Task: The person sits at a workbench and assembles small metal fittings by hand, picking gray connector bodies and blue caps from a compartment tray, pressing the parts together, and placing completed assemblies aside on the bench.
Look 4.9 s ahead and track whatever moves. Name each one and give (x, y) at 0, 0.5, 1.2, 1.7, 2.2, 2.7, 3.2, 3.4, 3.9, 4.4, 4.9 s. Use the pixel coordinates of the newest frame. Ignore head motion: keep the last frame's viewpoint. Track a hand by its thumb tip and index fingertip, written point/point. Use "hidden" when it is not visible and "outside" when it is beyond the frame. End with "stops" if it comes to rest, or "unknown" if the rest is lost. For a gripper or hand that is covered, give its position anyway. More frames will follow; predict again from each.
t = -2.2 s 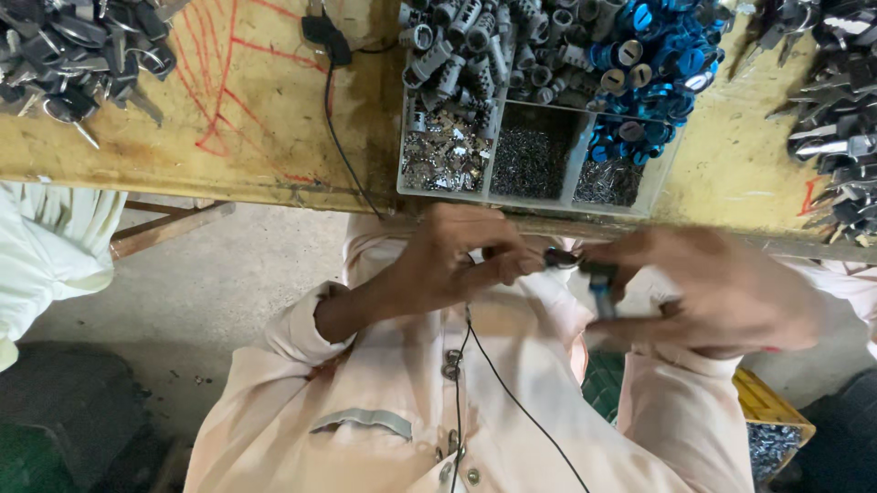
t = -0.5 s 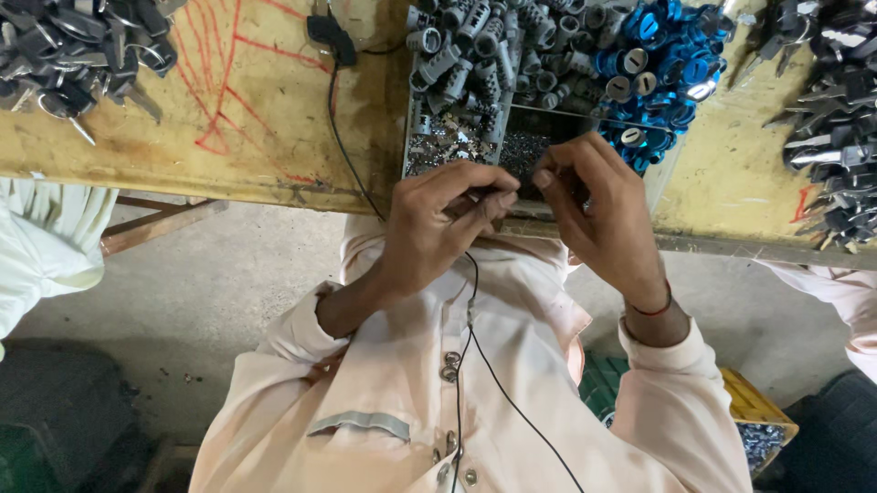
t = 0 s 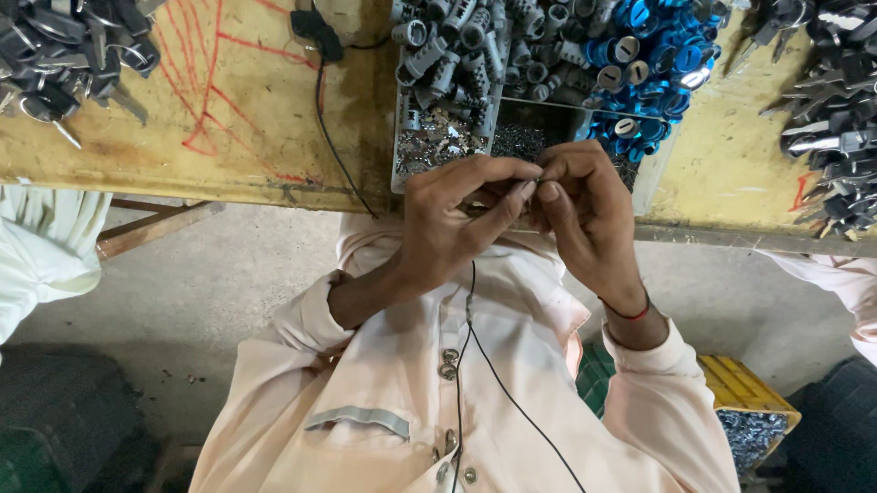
gray lock cylinder body: hidden hidden hidden hidden hidden hidden hidden hidden hidden (488, 179) (507, 219)
tiny metal shutter plate: (536, 179) (553, 179) (525, 214) (526, 210) (555, 200) (553, 208) (525, 218) (510, 244) (494, 242) (484, 233) (495, 217)
left hand: (525, 187)/(529, 168) (527, 201)/(546, 174) (517, 220)/(519, 209) (516, 214)/(519, 202) (545, 200)/(552, 195) (539, 209)/(545, 199) (519, 222)/(520, 212) (500, 248)/(503, 244) (485, 243)/(489, 235) (474, 233)/(480, 225) (491, 227)/(481, 221)
right hand: (550, 185)/(551, 179) (550, 183)/(557, 173) (599, 193)/(610, 191) (631, 170)/(638, 157) (564, 204)/(573, 205) (566, 212)/(569, 208) (541, 215)/(544, 217) (544, 203)/(559, 180) (486, 143)/(499, 131) (509, 176)/(517, 167) (522, 210)/(514, 202)

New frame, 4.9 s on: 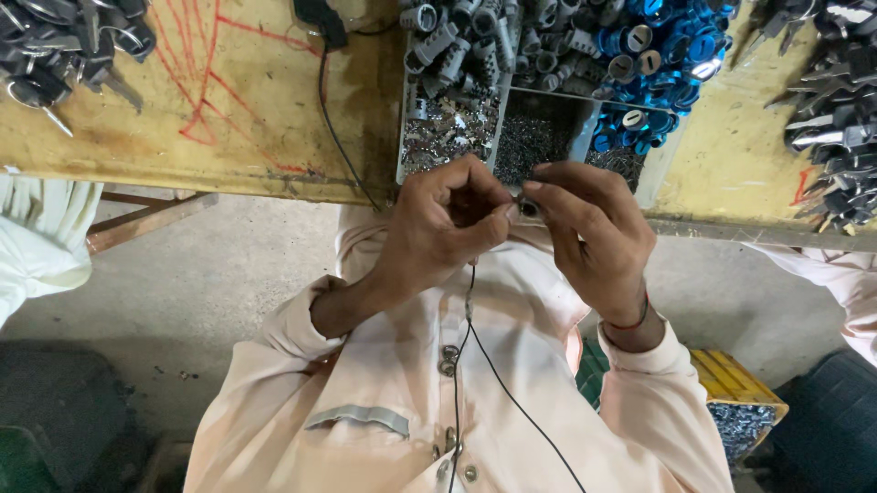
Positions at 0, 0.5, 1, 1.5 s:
gray lock cylinder body: (528, 205) (554, 216) (571, 213) (587, 210)
blue metal cap: hidden hidden (652, 118) (600, 206)
left hand: (512, 214)/(500, 209) (543, 244)/(545, 197) (547, 229)/(548, 219) (568, 230)/(575, 221)
right hand: (542, 197)/(538, 188) (545, 213)/(566, 192) (652, 130)/(659, 131) (609, 210)/(610, 196)

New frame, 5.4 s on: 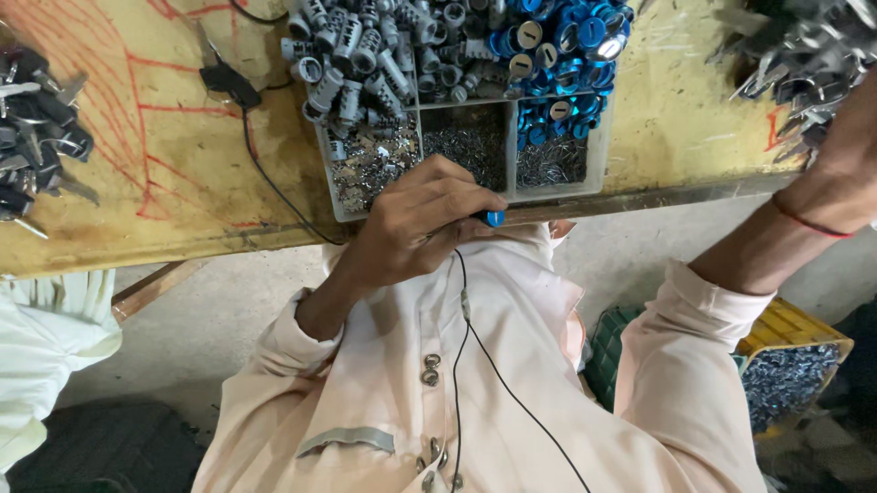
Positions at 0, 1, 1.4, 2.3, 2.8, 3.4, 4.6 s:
bunch of black-headed keys: hidden hidden (792, 171) (711, 122) stops
gray lock cylinder body: (474, 216) (580, 258) (605, 207) (675, 62) stops
blue metal cap: (493, 218) (598, 258) (621, 210) (685, 75) stops
left hand: (491, 230)/(495, 201) (605, 296)/(621, 264) (503, 251)/(515, 227) (403, 217)/(392, 216) (388, 225)/(396, 208) (374, 214)/(377, 203) (370, 206)/(362, 198)
right hand: (828, 72)/outside (630, 267)/(621, 226) (867, 121)/(861, 84) (475, 204)/(488, 191) (462, 201)/(465, 188) (466, 188)/(461, 174) (471, 187)/(471, 176)

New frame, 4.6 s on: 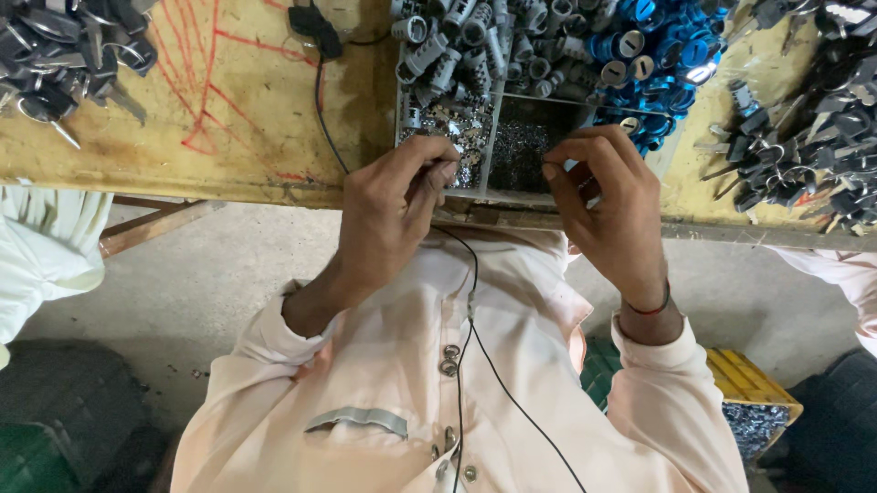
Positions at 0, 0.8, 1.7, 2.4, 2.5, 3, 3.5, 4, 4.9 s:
tiny metal shutter plate: (456, 157) (542, 194) (565, 208) (553, 194) (556, 195) (566, 201) (552, 207) (538, 200) (469, 284)
left hand: (453, 166)/(448, 156) (524, 204)/(535, 180) (551, 219)/(554, 197) (545, 198)/(547, 184) (550, 200)/(552, 186) (559, 203)/(563, 196) (542, 210)/(547, 200) (525, 199)/(531, 186) (456, 280)/(457, 276)
right hand: (551, 169)/(557, 156) (556, 197)/(546, 193) (574, 206)/(594, 176) (640, 169)/(642, 170) (643, 165)/(643, 168) (564, 212)/(580, 207) (553, 223)/(562, 214) (538, 201)/(564, 194) (397, 150)/(391, 124)

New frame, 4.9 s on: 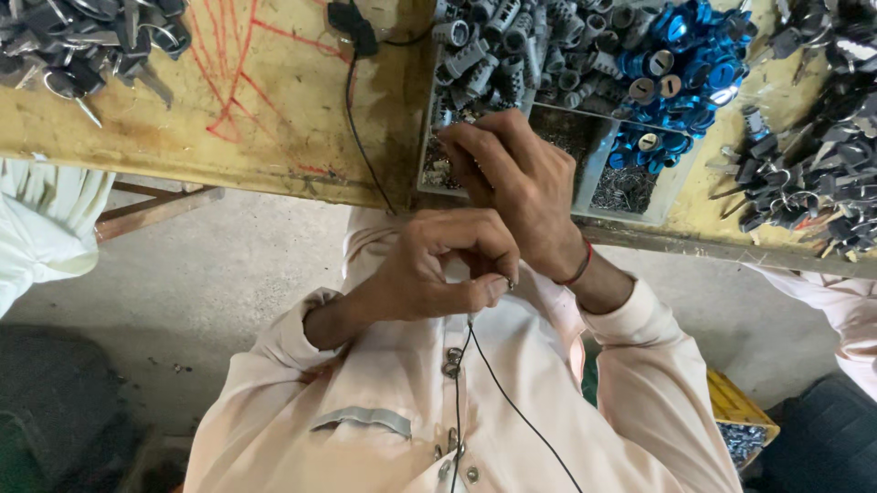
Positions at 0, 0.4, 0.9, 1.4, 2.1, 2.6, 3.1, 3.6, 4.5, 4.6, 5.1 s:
bunch of black-headed keys: (776, 185) (776, 185) (776, 185) (776, 185) (776, 185) (776, 185) (776, 185) (776, 185) (714, 269) (718, 265) (751, 270)
gray lock cylinder body: hidden (483, 171) (550, 211) (550, 210) (571, 225) (587, 236) hidden hidden hidden hidden (769, 266)
blue metal cap: hidden hidden hidden hidden (675, 157) (590, 237) (586, 244) (595, 283) (644, 260) (640, 266) (795, 271)
tiny metal shutter plate: (510, 285) (504, 260) (550, 212) hidden hidden hidden hidden hidden hidden hidden hidden
left hand: (497, 281)/(497, 276) (486, 258)/(489, 250) (543, 212)/(537, 211) (568, 204)/(551, 204) (598, 247)/(614, 229) (600, 250)/(604, 241) (597, 266)/(616, 245) (622, 275)/(647, 255) (670, 261)/(710, 236) (663, 265)/(702, 242) (680, 296)/(711, 222)
right hand: (444, 149)/(444, 123) (490, 174)/(491, 153) (565, 209)/(568, 189) (606, 221)/(594, 193) (698, 159)/(702, 157) (628, 240)/(626, 227) (609, 251)/(625, 233) (636, 275)/(650, 244) (729, 276)/(756, 242) (724, 274)/(771, 243) (801, 273)/(840, 238)

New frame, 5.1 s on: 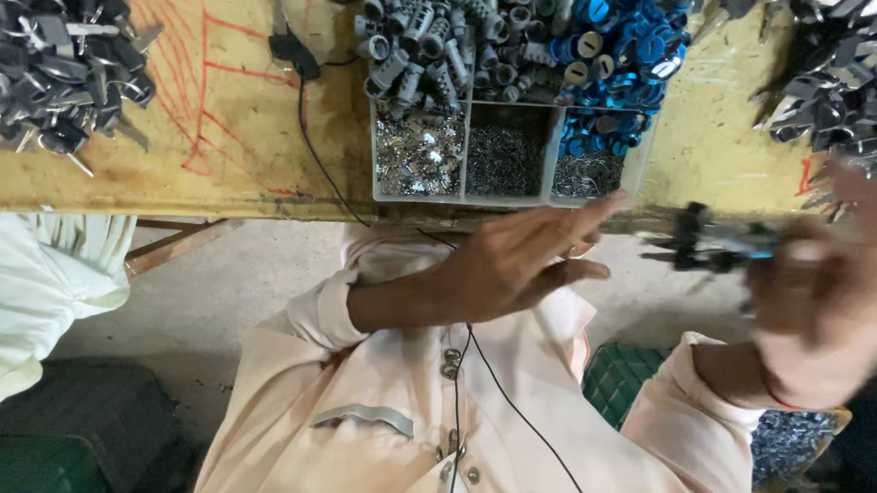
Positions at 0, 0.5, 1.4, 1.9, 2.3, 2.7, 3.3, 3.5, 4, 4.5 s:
bunch of black-headed keys: (713, 246) (710, 162) stops
gray lock cylinder body: (733, 240) (665, 142) stops
blue metal cap: (761, 242) (681, 136) stops
tiny metal shutter plate: hidden hidden hidden (449, 176) (493, 185) (504, 195) (489, 194) (489, 187) (506, 186) (505, 194)
left hand: (602, 283)/(615, 202) (419, 185)/(425, 181) (412, 191)/(397, 179) (436, 183)/(439, 165) (472, 189)/(481, 172) (484, 197)/(495, 181) (468, 196)/(480, 180) (469, 190)/(481, 174) (488, 192)/(496, 175) (498, 198)/(504, 188)
right hand: (745, 246)/(777, 203) (542, 198)/(537, 188) (475, 173)/(486, 159) (486, 174)/(493, 168) (507, 192)/(506, 191) (514, 197)/(513, 196) (505, 197)/(504, 190) (512, 187)/(506, 179) (511, 193)/(508, 185) (522, 192)/(517, 183)

